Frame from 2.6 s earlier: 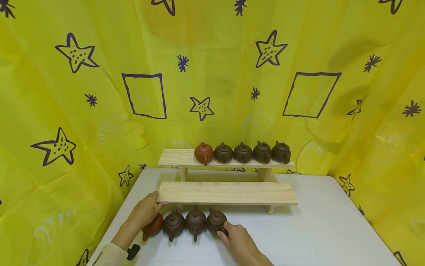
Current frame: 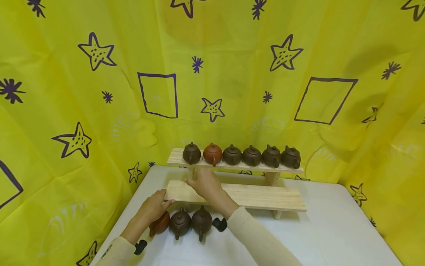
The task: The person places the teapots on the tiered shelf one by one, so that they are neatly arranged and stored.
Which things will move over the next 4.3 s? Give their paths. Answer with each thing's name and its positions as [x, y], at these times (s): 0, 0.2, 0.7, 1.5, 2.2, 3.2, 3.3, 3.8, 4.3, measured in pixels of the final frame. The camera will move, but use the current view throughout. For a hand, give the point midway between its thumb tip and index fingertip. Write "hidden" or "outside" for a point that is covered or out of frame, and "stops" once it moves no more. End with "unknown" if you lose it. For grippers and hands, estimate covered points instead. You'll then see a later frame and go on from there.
large round brown teapot: [202, 221] [202, 221] [201, 221] [207, 225] [243, 232] [274, 194] stops
right hand: [193, 184] [196, 210] [208, 233] [216, 239] [253, 251] [282, 208] [282, 208] [282, 207] [279, 225]

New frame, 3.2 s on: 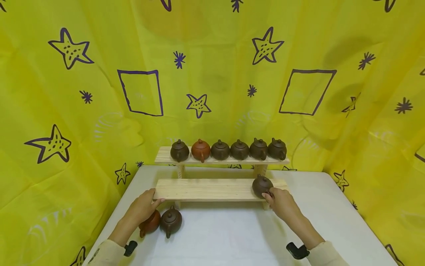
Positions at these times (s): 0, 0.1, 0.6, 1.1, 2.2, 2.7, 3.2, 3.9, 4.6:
dark brown teapot with ringed lid: [171, 220] [171, 220] [171, 220] [171, 220] [170, 220] [173, 222] [173, 222] [190, 229] [225, 190]
right hand: [270, 200] [270, 199] [270, 198] [268, 216] [174, 237] [183, 230] [182, 231] [200, 240] [233, 204]

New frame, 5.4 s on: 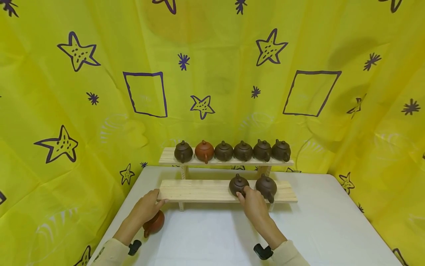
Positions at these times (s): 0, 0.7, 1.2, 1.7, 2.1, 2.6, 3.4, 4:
red clay teapot: [155, 222] [155, 222] [155, 222] [155, 222] [153, 222] [152, 225] [161, 229] [178, 216]
right hand: [244, 197] [244, 204] [221, 225] [168, 233] [153, 234] [163, 233] [172, 238] [187, 228]

